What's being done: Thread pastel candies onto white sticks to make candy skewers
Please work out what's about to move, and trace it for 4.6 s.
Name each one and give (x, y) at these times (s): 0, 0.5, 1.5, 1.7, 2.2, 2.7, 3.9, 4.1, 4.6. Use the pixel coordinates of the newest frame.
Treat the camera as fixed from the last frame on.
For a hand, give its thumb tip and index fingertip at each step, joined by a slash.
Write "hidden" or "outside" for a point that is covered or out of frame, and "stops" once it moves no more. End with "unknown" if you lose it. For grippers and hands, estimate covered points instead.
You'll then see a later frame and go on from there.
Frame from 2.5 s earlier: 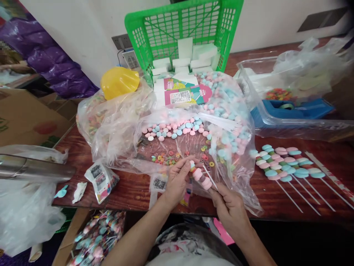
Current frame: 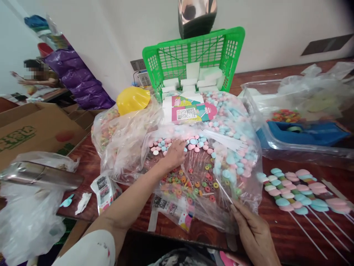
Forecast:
white skewer stick: (226, 193) (213, 195) (212, 209) (212, 209) (235, 196) (235, 199) (216, 211) (215, 209) (211, 206)
blue macaron candy: hidden (194, 174) (205, 189) (205, 192) (233, 192) (233, 196) (214, 208) stops
red candy ring: hidden hidden hidden hidden hidden (217, 176) (204, 193) (205, 196) (208, 202)
left hand: (184, 153)/(188, 150) (197, 178)/(197, 168) (199, 199)/(212, 197) (199, 203)/(215, 201) (209, 176)/(217, 176) (214, 180)/(220, 181) (205, 198)/(202, 188) (209, 203)/(207, 193) (210, 201)/(201, 174)
right hand: (234, 211)/(227, 201) (226, 217)/(216, 203) (221, 228)/(211, 211) (221, 226)/(210, 210) (238, 212)/(231, 206) (242, 215)/(234, 207) (228, 230)/(218, 220) (226, 230)/(216, 221) (215, 223)/(208, 216)

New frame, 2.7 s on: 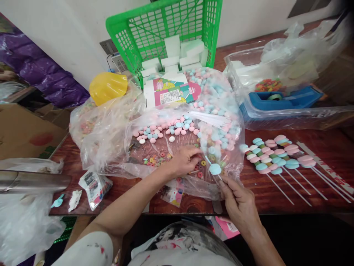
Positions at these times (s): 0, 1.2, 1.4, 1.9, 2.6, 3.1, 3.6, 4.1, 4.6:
white skewer stick: (217, 172) (200, 185) (199, 184) (194, 182) (201, 165) (199, 168) (195, 170) (193, 171) (198, 170)
blue macaron candy: (215, 169) (198, 183) (197, 182) (195, 182) (202, 167) (201, 169) (196, 172) (194, 172) (200, 171)
red candy ring: (200, 154) (186, 171) (186, 174) (189, 179) (199, 162) (196, 165) (192, 168) (189, 169) (194, 167)
left hand: (198, 159)/(204, 158) (186, 175)/(184, 167) (190, 179)/(188, 170) (189, 177)/(183, 154) (167, 134)/(171, 134) (169, 128)/(173, 127) (173, 135)/(179, 131) (175, 135)/(179, 135) (180, 149)/(180, 142)
right hand: (223, 184)/(216, 179) (210, 199)/(202, 193) (208, 199)/(201, 194) (198, 196)/(192, 191) (205, 177)/(199, 174) (205, 179)/(198, 174) (204, 179)/(195, 176) (203, 179)/(194, 177) (206, 181)/(198, 177)

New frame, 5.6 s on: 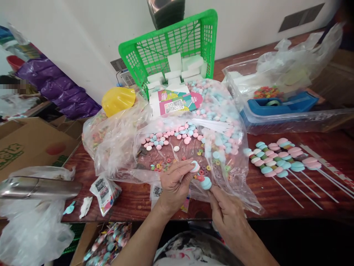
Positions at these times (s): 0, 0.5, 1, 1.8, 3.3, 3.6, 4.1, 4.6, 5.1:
white skewer stick: (205, 183) (208, 176) (211, 191) (222, 192) (230, 184) (230, 184) (221, 188) (217, 187) (215, 187)
blue macaron candy: (206, 183) (209, 177) (212, 192) (226, 194) (235, 187) (234, 189) (225, 191) (222, 190) (219, 191)
red candy ring: (201, 178) (203, 172) (207, 186) (221, 191) (230, 183) (229, 184) (220, 187) (216, 186) (214, 186)
blue and pink macaron candy: (195, 167) (194, 162) (201, 181) (216, 189) (224, 178) (223, 180) (213, 183) (210, 182) (210, 182)
orange candy ring: hidden hidden hidden hidden hidden hidden (197, 172) (198, 174) (205, 178)
left hand: (194, 173)/(197, 167) (190, 166)/(195, 158) (199, 182)/(205, 177) (186, 193)/(194, 193) (202, 169)/(205, 167) (201, 176)/(206, 178) (201, 178)/(197, 166) (204, 180)/(199, 173) (206, 176)/(199, 158)
right hand: (212, 194)/(203, 191) (216, 189)/(206, 178) (218, 203)/(210, 199) (235, 200)/(232, 206) (244, 199)/(235, 195) (244, 200)/(235, 195) (235, 203)/(225, 192) (231, 203)/(221, 191) (226, 203)/(216, 193)

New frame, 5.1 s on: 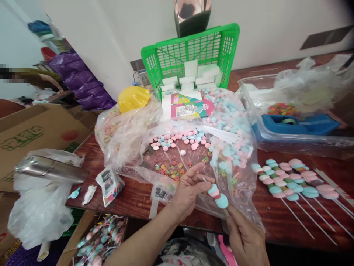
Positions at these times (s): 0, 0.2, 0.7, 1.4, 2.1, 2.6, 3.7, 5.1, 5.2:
white skewer stick: (218, 197) (218, 195) (232, 185) (222, 188) (224, 200) (218, 197) (217, 202) hidden hidden
blue macaron candy: (222, 201) (222, 198) (236, 190) (225, 192) (228, 204) (222, 202) (221, 205) hidden hidden
red candy ring: (217, 196) (222, 193) (232, 186) (220, 189) (221, 199) (217, 198) (215, 200) hidden hidden
blue and pink macaron candy: (213, 191) (216, 193) (229, 181) (217, 185) (216, 194) (213, 193) (211, 197) hidden hidden
orange candy ring: (210, 185) (212, 189) (226, 176) (212, 180) (210, 188) (207, 188) (206, 192) hidden hidden
pink macaron candy: hidden hidden hidden (194, 155) (200, 177) (199, 179) (203, 188) hidden hidden
left hand: (211, 184)/(205, 165) (213, 190)/(205, 167) (197, 146)/(198, 147) (197, 157)/(198, 153) (199, 176)/(199, 169) (198, 177)/(198, 171) (204, 184)/(203, 185) (213, 188)/(218, 190) (216, 189)/(222, 192)
right hand: (228, 215)/(219, 203) (227, 209)/(219, 202) (235, 201)/(228, 198) (230, 202)/(222, 202) (233, 214)/(224, 211) (229, 213)/(226, 223) (229, 218)/(217, 206) (269, 160)/(257, 155) (269, 160)/(257, 155)

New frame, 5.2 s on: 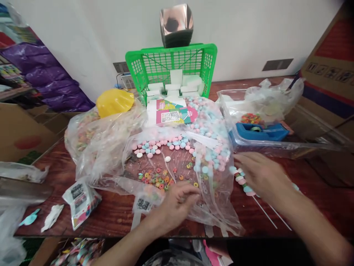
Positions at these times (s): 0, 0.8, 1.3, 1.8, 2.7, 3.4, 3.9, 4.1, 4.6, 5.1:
bundle of white sticks: (204, 140) (204, 140) (200, 129) (214, 121) (268, 182) (237, 186) (223, 190) (217, 192) (218, 197) (215, 197)
blue and pink macaron candy: hidden hidden hidden hidden hidden hidden (191, 166) (190, 173) (187, 172) (186, 174)
left hand: (200, 196)/(205, 199) (182, 209)/(188, 212) (184, 204)/(191, 208) (176, 147)/(178, 146) (174, 149)/(174, 152) (177, 148)/(180, 149) (194, 168)/(193, 162) (193, 177)/(193, 169) (188, 176)/(185, 166) (186, 180)/(183, 168)
right hand: (243, 165)/(234, 161) (204, 139)/(206, 135) (207, 134)/(207, 136) (216, 128)/(215, 131) (232, 188)/(234, 184) (221, 192)/(220, 195) (216, 203)/(212, 198) (212, 205)/(207, 198) (209, 211)/(204, 208) (209, 211)/(207, 215)

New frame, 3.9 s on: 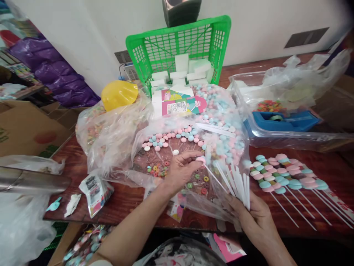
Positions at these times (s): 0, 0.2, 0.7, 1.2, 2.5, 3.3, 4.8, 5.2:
bundle of white sticks: (237, 185) (230, 188) (231, 195) (228, 194) (234, 194) (236, 182) (233, 186) (234, 187)
blue and pink macaron candy: (201, 160) (200, 168) (198, 167) (196, 169) (211, 174) (219, 175) (217, 179) (217, 179)
left hand: (204, 163)/(204, 156) (204, 173)/(204, 163) (199, 172)/(195, 160) (196, 175)/(193, 163) (208, 195)/(220, 188) (196, 175)/(200, 172) (200, 180)/(205, 183) (204, 177)/(205, 174)
right hand: (229, 199)/(224, 194) (225, 201)/(219, 193) (222, 207)/(216, 203) (222, 207)/(219, 211) (215, 207)/(214, 216) (223, 195)/(225, 204) (227, 199)/(230, 210) (227, 200)/(229, 211)

